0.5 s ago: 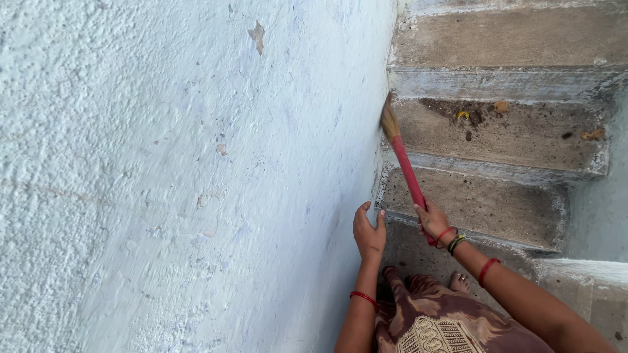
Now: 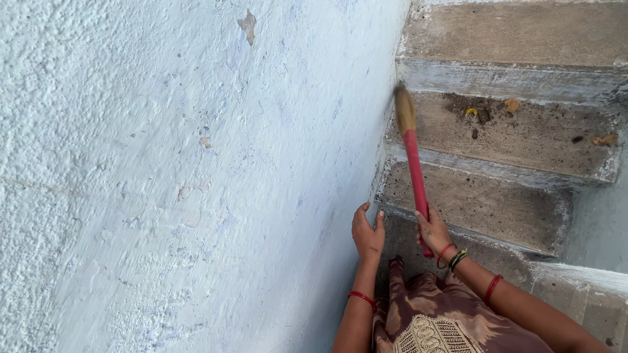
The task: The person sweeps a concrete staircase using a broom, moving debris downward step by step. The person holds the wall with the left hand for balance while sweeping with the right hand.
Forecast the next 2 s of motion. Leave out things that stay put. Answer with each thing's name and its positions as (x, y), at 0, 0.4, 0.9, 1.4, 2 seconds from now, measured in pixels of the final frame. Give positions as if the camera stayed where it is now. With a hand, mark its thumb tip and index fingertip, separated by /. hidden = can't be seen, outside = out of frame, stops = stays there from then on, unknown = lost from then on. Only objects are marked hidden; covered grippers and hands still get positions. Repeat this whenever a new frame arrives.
grass broom with red handle: (415, 170) (470, 172) (471, 187) (439, 179) (428, 184)
right hand: (418, 214)/(424, 204) (447, 206)/(452, 202) (459, 227)/(461, 225) (419, 214)/(428, 211) (452, 240)/(459, 230)

